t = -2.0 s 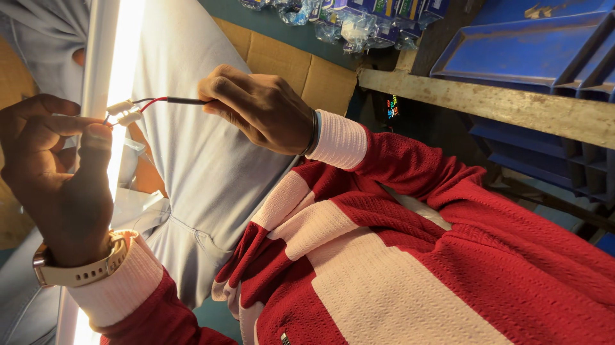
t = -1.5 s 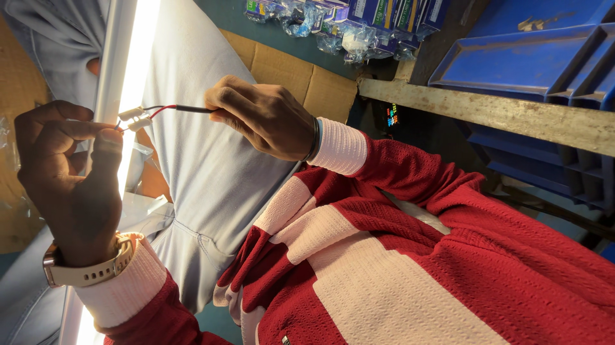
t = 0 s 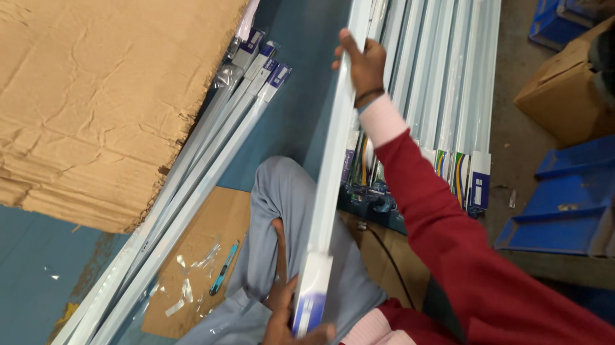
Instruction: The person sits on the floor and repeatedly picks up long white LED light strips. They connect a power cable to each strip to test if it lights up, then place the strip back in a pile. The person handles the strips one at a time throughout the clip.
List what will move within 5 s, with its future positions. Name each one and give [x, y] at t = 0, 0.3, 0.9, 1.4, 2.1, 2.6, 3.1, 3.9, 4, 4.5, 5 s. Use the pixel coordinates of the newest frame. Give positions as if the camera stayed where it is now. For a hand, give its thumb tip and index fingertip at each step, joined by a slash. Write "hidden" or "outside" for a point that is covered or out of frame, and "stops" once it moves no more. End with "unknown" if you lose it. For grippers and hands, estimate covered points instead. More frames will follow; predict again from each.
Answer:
long white LED tube light: [336, 134] [338, 94] [367, 67] [359, 111] stops
long white LED tube light: [192, 206] [192, 206] [192, 206] [192, 206] [165, 265] [146, 306] [218, 315] [216, 316] [213, 315] [218, 315] [218, 312]
left hand: [322, 302]/[302, 258] [327, 227]/[313, 195] [354, 181]/[335, 156] [287, 190]/[273, 174] [182, 263]/[170, 252] [210, 241]/[192, 221] [261, 287]/[242, 272] [261, 275]/[258, 270] [262, 275]/[259, 270] [269, 275]/[265, 271] [272, 275]/[269, 271]
right hand: [334, 44]/[339, 50] [317, 105]/[351, 67] [354, 77]/[360, 72] [315, 180]/[318, 166] [296, 279]/[296, 273] [283, 279]/[280, 263] [272, 271]/[258, 246] [268, 263]/[268, 263] [270, 262]/[272, 263] [276, 255]/[277, 256] [283, 256]/[283, 259]

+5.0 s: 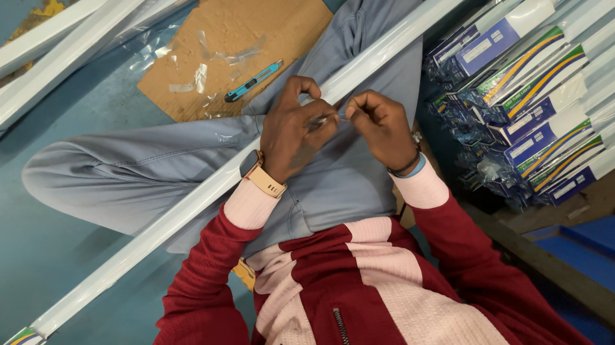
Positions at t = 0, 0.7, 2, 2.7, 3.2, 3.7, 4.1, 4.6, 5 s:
long white LED tube light: [293, 120] [303, 114] [301, 122] [302, 122] [302, 122] [301, 123] [308, 123] [343, 109] [343, 109]
black power cable with white connector: hidden [412, 168] [386, 131] [385, 133] [385, 135] [384, 135] [388, 132] [386, 126] [381, 127]
left hand: [334, 121]/[331, 114] [333, 120]/[332, 118] [338, 129]/[333, 126] [338, 130]/[334, 127] [339, 130]/[335, 128] [339, 133]/[333, 129] [337, 132]/[337, 128] [321, 131]/[321, 126] [320, 133]/[319, 126]
right hand: [350, 110]/[347, 113] [411, 162]/[421, 161] [390, 141]/[399, 136] [388, 142]/[398, 139] [386, 143]/[396, 140] [386, 143]/[395, 140] [390, 140]/[400, 136] stops

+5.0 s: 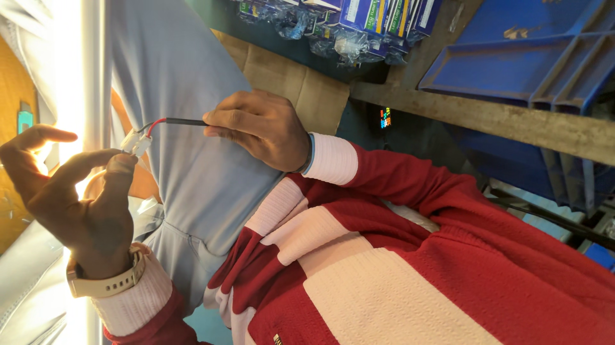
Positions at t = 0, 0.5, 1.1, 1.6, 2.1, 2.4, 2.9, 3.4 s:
long white LED tube light: [86, 163] [92, 160] [79, 191] [89, 22] outside outside outside outside
black power cable with white connector: [183, 122] [190, 121] [305, 95] [290, 91] stops
left hand: [132, 173]/[124, 166] [135, 168]/[129, 165] [141, 193]/[73, 166] [134, 237]/[84, 189] [180, 240]/outside [168, 177]/[96, 88] outside outside
right hand: [209, 136]/[210, 120] [213, 136]/[214, 120] [303, 99]/[307, 93] [190, 211]/[176, 182] outside unknown

